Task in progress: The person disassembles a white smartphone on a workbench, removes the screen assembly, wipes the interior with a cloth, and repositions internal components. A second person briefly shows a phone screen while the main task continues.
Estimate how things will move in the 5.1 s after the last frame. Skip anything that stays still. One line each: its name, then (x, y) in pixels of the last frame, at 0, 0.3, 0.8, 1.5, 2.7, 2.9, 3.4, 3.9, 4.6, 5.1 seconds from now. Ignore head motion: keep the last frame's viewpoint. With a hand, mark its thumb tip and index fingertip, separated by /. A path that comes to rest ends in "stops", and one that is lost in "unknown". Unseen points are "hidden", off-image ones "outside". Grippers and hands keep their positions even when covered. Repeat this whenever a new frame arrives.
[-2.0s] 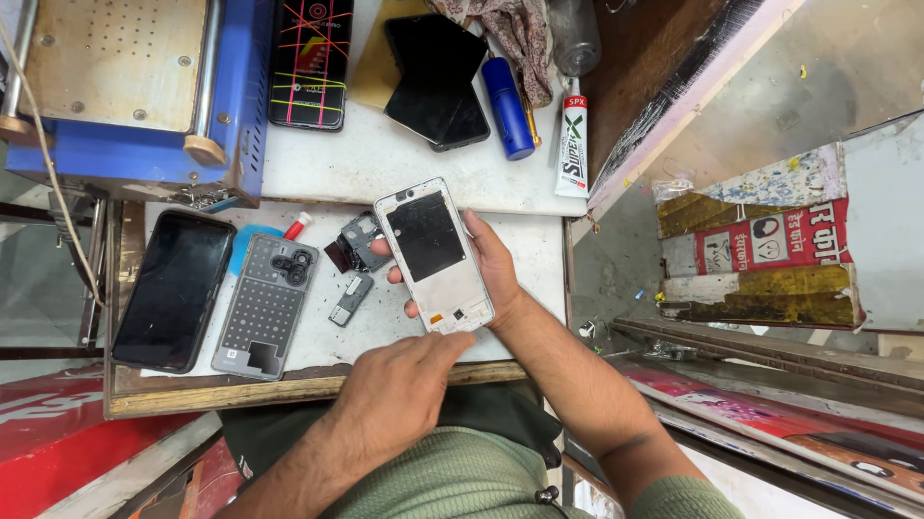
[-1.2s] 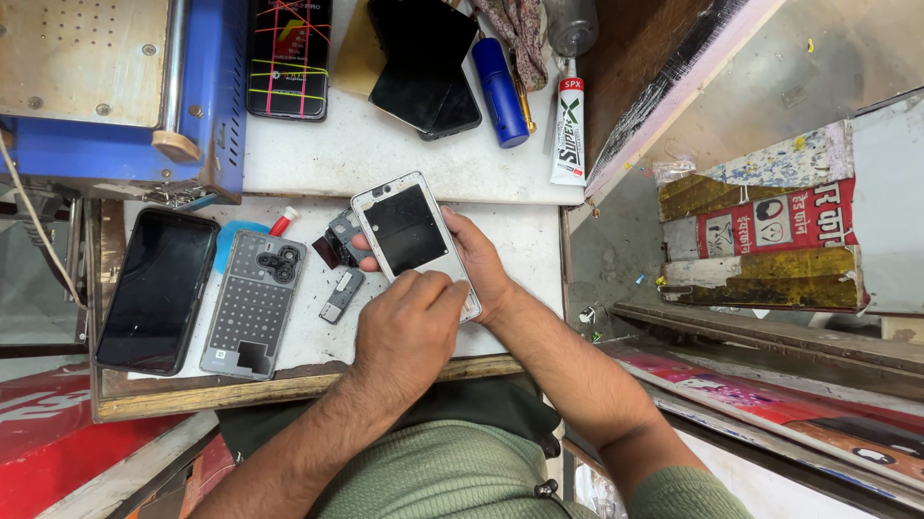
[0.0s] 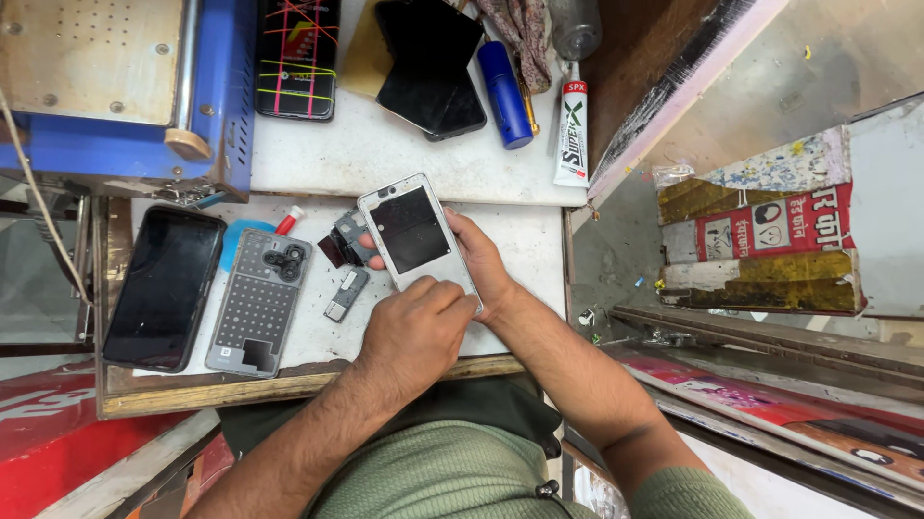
white smartphone frame: (420, 252) (428, 252) (433, 270) (435, 267) (436, 271) (433, 272) (433, 272) (429, 273) (439, 268) (457, 238)
left hand: (456, 318)/(467, 304) (467, 329)/(485, 308) (425, 221)/(418, 208) (426, 204)/(422, 190) (427, 224)/(431, 207) (417, 211)/(415, 197) (418, 224)/(419, 213) (408, 210)/(404, 209) (347, 274)/(334, 273) (370, 302)/(367, 300)
right hand: (441, 207)/(379, 212) (454, 207)/(390, 212) (457, 224)/(410, 234) (460, 225)/(414, 239) (459, 230)/(415, 244) (456, 231)/(411, 245) (455, 230)/(414, 244) (450, 233)/(411, 239) (476, 215)/(399, 217) (495, 195)/(433, 181)

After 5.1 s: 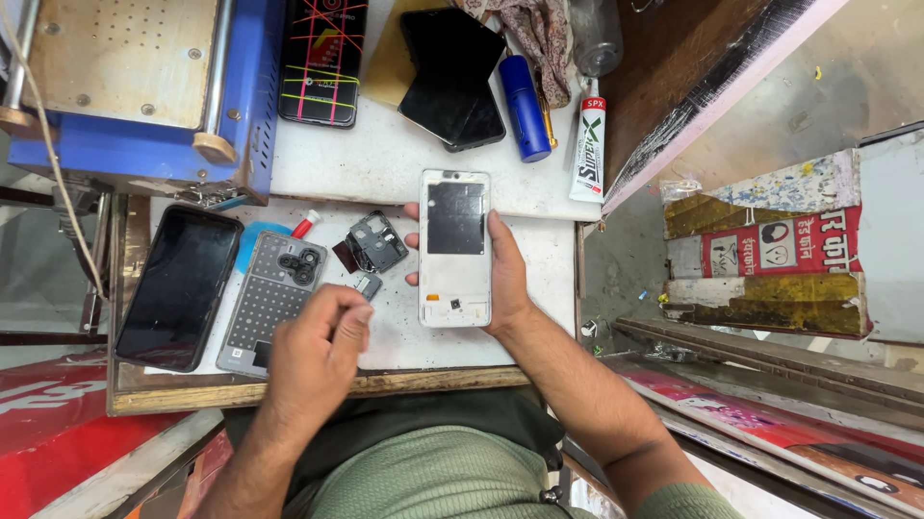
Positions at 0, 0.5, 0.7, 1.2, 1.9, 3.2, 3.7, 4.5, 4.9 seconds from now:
white smartphone frame: (455, 248) (447, 241) (403, 262) (422, 272) (415, 278) (415, 273) (416, 273) (404, 269) (407, 304)
left hand: (366, 310)/(362, 308) (397, 294)/(406, 296) (342, 262)/(345, 263) (388, 219)/(383, 203) (401, 218)/(395, 204) (402, 222)/(398, 215) (416, 229)/(411, 219) (461, 261)/(458, 249) (424, 272)/(438, 259)
right hand: (493, 207)/(433, 191) (531, 216)/(465, 180) (519, 202)/(460, 196) (439, 260)/(427, 230) (423, 275)/(408, 247) (417, 282)/(408, 258) (416, 283)/(407, 275) (425, 288)/(419, 279) (427, 298)/(411, 282)

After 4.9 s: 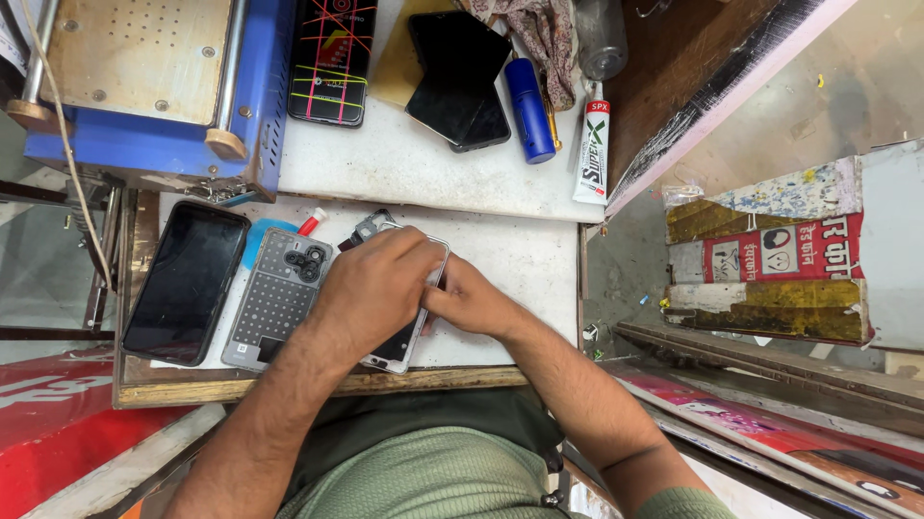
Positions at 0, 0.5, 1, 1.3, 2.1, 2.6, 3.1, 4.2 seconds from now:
white smartphone frame: (403, 300) (418, 313) (429, 315) (402, 233) (428, 295) (426, 295) stops
left hand: (419, 267)/(433, 253) (351, 246)/(335, 239) (393, 268)/(386, 257) (345, 247)/(337, 249) (421, 242)/(417, 226) (422, 241)/(419, 227) (413, 237)/(409, 225) (419, 245)/(416, 234)
right hand: (422, 294)/(407, 278) (422, 284)/(400, 274) (427, 263)/(404, 277) (478, 220)/(439, 210) (447, 266)/(427, 236) (444, 269)/(424, 232) (439, 271)/(420, 234) (440, 273)/(419, 238)

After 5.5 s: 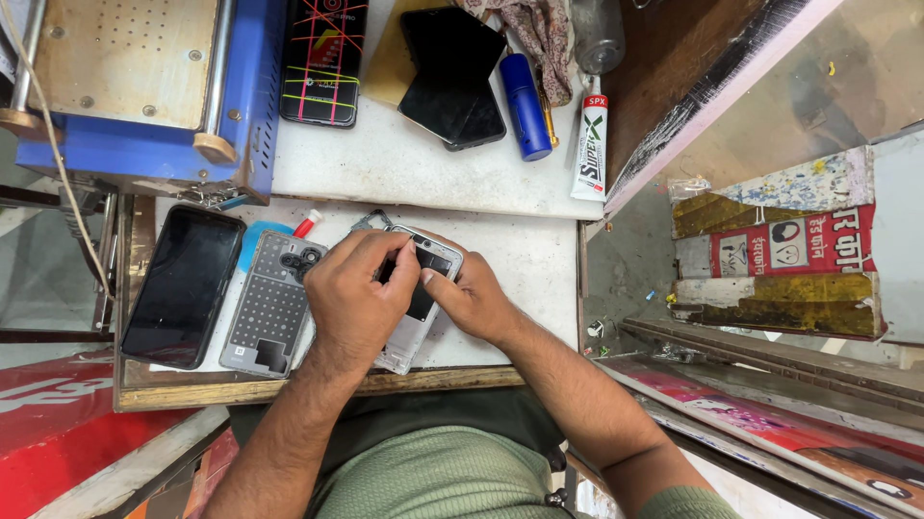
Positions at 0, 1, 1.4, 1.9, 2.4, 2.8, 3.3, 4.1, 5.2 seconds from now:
white smartphone frame: (410, 300) (409, 300) (409, 302) (407, 296) (403, 303) (400, 299) (406, 278) (371, 245) (371, 240)
left hand: (407, 245)/(403, 237) (405, 244)/(401, 239) (395, 241)/(391, 233) (394, 233)/(389, 231) (374, 237)/(376, 219) (391, 234)/(382, 226) (341, 246)/(326, 250) (408, 260)/(406, 245) (428, 258)/(424, 253)
right hand: (427, 276)/(405, 237) (425, 277)/(407, 241) (424, 281)/(407, 240) (425, 278)/(410, 236) (425, 279)/(406, 241) (422, 278)/(405, 235) (438, 257)/(431, 208) (415, 287)/(399, 216) (412, 288)/(399, 217)

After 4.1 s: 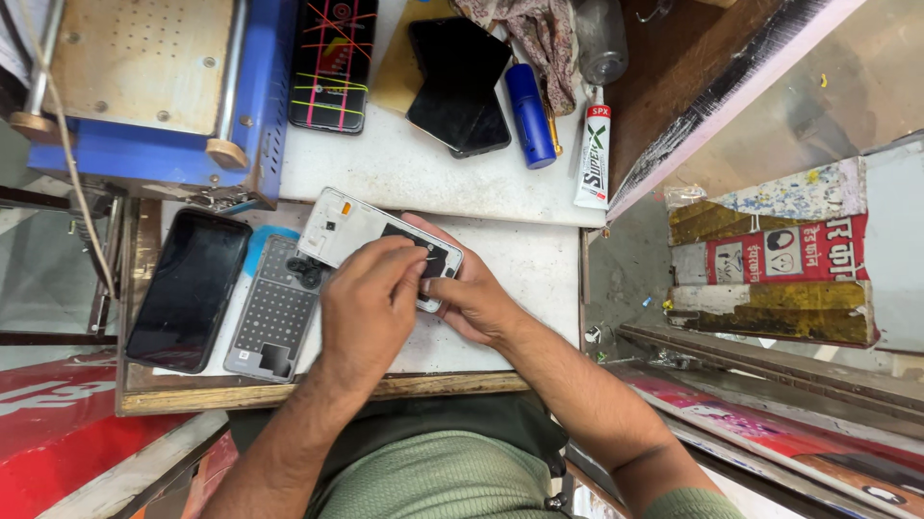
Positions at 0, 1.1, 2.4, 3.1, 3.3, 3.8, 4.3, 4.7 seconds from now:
white smartphone frame: (381, 249) (381, 245) (387, 249) (395, 246) (390, 235) (398, 244) (397, 226) (405, 226)
left hand: (419, 265)/(418, 250) (438, 264)/(434, 258) (330, 196)/(323, 193) (345, 195)/(340, 192) (419, 234)/(416, 233) (361, 200)/(358, 203) (471, 279)/(468, 268) (392, 281)/(391, 276)
right hand: (425, 292)/(408, 222) (421, 292)/(408, 223) (423, 294)/(412, 225) (428, 295)/(414, 230) (433, 287)/(416, 224) (427, 295)/(418, 225) (436, 278)/(427, 219) (450, 276)/(435, 218)

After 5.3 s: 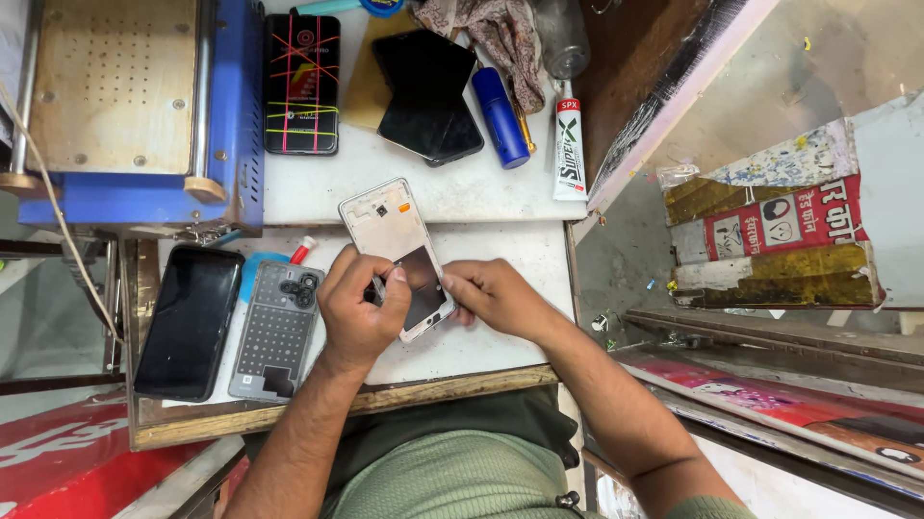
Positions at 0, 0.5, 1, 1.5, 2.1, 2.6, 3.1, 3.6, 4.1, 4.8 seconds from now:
white smartphone frame: (397, 258) (383, 263) (376, 263) (381, 263) (364, 256) (379, 272) (373, 272) (426, 293) (349, 261) (367, 296)
left hand: (396, 271)/(390, 271) (384, 279)/(378, 279) (378, 281)/(372, 279) (391, 287)/(382, 288) (374, 276)/(366, 277) (392, 306)/(382, 306) (386, 305)/(372, 301) (420, 326)/(404, 322) (356, 287)/(350, 289) (418, 303)/(418, 289)
right hand: (442, 282)/(433, 288) (436, 306)/(419, 286) (436, 312)/(431, 300) (420, 305)/(432, 307) (440, 307)/(445, 307) (428, 310)/(430, 308) (429, 311)/(423, 302) (426, 312)/(418, 305) (423, 320)/(408, 301) (424, 317)/(410, 308)

